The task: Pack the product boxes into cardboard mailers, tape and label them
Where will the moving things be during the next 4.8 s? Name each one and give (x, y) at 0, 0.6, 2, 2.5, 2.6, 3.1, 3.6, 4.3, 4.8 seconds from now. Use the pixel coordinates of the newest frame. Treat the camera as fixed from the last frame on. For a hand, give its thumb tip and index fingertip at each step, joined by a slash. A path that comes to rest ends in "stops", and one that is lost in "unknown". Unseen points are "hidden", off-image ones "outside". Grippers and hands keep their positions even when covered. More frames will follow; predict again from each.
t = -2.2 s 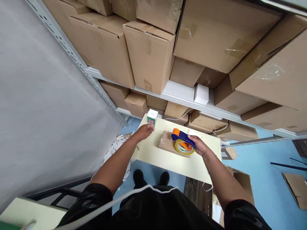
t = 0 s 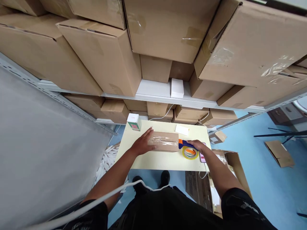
small brown cardboard mailer: (163, 141) (163, 141) (161, 147) (163, 149) (163, 149) (162, 152) (144, 158) (135, 187) outside
left hand: (155, 147)/(153, 130) (151, 140)/(147, 129) (149, 142)/(149, 143) (150, 160)/(146, 150) (149, 159)/(147, 151) (145, 160)/(145, 154) (128, 174)/(126, 159) (117, 224)/(118, 216) outside
right hand: (185, 142)/(188, 146) (183, 149)/(184, 149) unknown

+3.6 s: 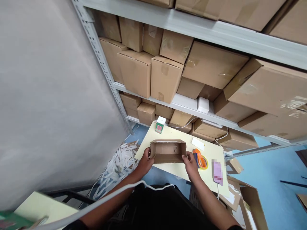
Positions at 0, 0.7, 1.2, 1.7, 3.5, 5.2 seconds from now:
small brown cardboard mailer: (168, 151) (158, 168) outside hidden outside hidden
left hand: (153, 160)/(153, 148) (144, 191)/(143, 188) outside unknown
right hand: (183, 154)/(183, 154) (174, 156)/(170, 154) (140, 208)/(136, 198) unknown

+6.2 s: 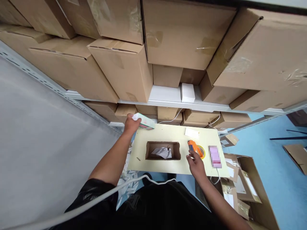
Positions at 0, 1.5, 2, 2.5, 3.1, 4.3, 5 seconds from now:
small brown cardboard mailer: (163, 151) (164, 149) (166, 150) (151, 179) outside outside outside
green and white product box: (144, 121) (165, 148) (164, 148) (149, 170) outside outside outside
crumpled white packing paper: (162, 153) (163, 155) (166, 155) (154, 180) outside outside hidden
left hand: (140, 119)/(134, 116) (149, 152)/(150, 149) (152, 159)/(151, 156) (137, 209)/(137, 199) unknown

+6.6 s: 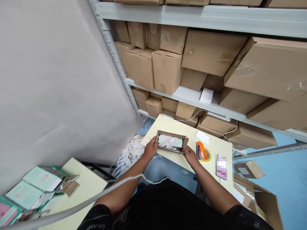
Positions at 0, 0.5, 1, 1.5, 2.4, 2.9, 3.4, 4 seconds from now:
small brown cardboard mailer: (171, 142) (173, 135) (172, 135) (173, 136) (173, 136) (173, 136) stops
blue and orange tape dispenser: (203, 152) (203, 152) (203, 152) (203, 152) (201, 149) (192, 136) (177, 132) (174, 133)
green and white product box: (176, 142) (177, 136) hidden hidden hidden hidden hidden hidden
crumpled white packing paper: (166, 141) (171, 133) (174, 133) hidden hidden hidden hidden hidden
left hand: (157, 141)/(157, 136) (164, 136)/(164, 130) (164, 134)/(164, 127) (165, 134)/(168, 132) (166, 132)/(169, 131) (166, 133)/(168, 133) (168, 125)/(170, 130) (165, 130)/(165, 131)
right hand: (185, 146)/(182, 147) (183, 142)/(185, 140) (180, 141)/(185, 139) (180, 141)/(188, 136) (198, 152)/(200, 153) (195, 133)/(196, 140) (178, 130)/(183, 136) (175, 132)/(180, 137)

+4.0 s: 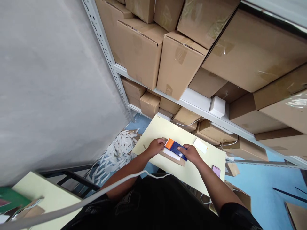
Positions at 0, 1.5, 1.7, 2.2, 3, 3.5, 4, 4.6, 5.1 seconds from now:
small brown cardboard mailer: (172, 153) (174, 149) (175, 149) (177, 148) (175, 149) (177, 149) stops
blue and orange tape dispenser: (176, 149) (185, 151) (201, 160) (198, 162) (199, 157) (200, 158) (200, 157) (196, 166) (199, 179)
left hand: (165, 143)/(165, 144) (162, 140)/(165, 134) (163, 140)/(165, 134) (163, 140)/(165, 134) (164, 140)/(164, 139) (163, 144)/(164, 139) (162, 143)/(160, 141) (195, 151)/(192, 152) (196, 162)/(194, 164)
right hand: (178, 148)/(183, 154) (185, 149)/(191, 155) (200, 157)/(206, 165) (193, 156)/(198, 161) (193, 160)/(195, 159) (185, 154)/(184, 153) (192, 160)/(194, 158) (193, 173)/(191, 170) (196, 176)/(191, 181)

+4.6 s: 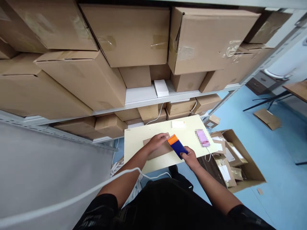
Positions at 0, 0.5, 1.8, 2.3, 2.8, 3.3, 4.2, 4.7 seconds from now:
small brown cardboard mailer: (157, 146) (157, 146) (160, 145) (157, 151) (160, 145) (161, 141) (159, 147) (161, 143)
blue and orange tape dispenser: (177, 146) (184, 155) (178, 165) (176, 154) (177, 142) (179, 164) (180, 152) (177, 158)
left hand: (168, 137)/(168, 138) (177, 143)/(177, 145) (170, 130)/(169, 127) (150, 164)/(149, 149) (167, 161)/(163, 145) (171, 152)/(163, 139) (162, 157)/(160, 143) (168, 151)/(160, 140)
right hand: (181, 153)/(180, 151) (184, 153)/(185, 159) (178, 158)/(173, 162) (177, 148)/(172, 152) (176, 137)/(174, 142) (180, 158)/(175, 163) (181, 146)/(177, 150) (181, 152)/(174, 155)

